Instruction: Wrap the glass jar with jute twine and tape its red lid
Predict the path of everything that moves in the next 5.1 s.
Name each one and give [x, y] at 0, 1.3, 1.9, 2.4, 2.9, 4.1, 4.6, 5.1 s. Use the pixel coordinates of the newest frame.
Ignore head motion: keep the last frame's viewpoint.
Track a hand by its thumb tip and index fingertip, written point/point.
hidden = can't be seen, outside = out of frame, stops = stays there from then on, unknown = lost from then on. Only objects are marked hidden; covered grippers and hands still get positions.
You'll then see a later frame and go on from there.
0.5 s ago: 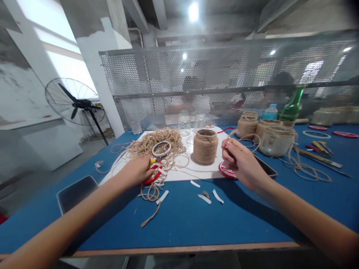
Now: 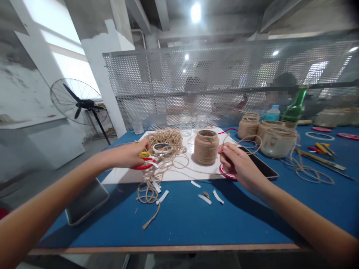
red and yellow scissors: [148, 158] [148, 166] [146, 161] [167, 175] [186, 182] [171, 164] [148, 167] [153, 166]
strand of jute twine: [224, 143] [229, 139] [219, 154] [225, 149] [223, 151] [224, 152] [216, 158] [207, 162]
left hand: [147, 162]/[147, 153] [142, 165]/[141, 168] [138, 165]/[132, 169] [161, 187]/[153, 191] [184, 193]/[173, 199] [167, 167]/[164, 169] [151, 169]/[137, 176] [207, 151]/[216, 150]
right hand: [222, 147]/[220, 155] [229, 145]/[227, 153] [223, 153]/[217, 156] [227, 150]/[234, 143] [225, 151]/[230, 153] [228, 149]/[234, 144] [220, 152]/[218, 147] [211, 144]/[210, 139]

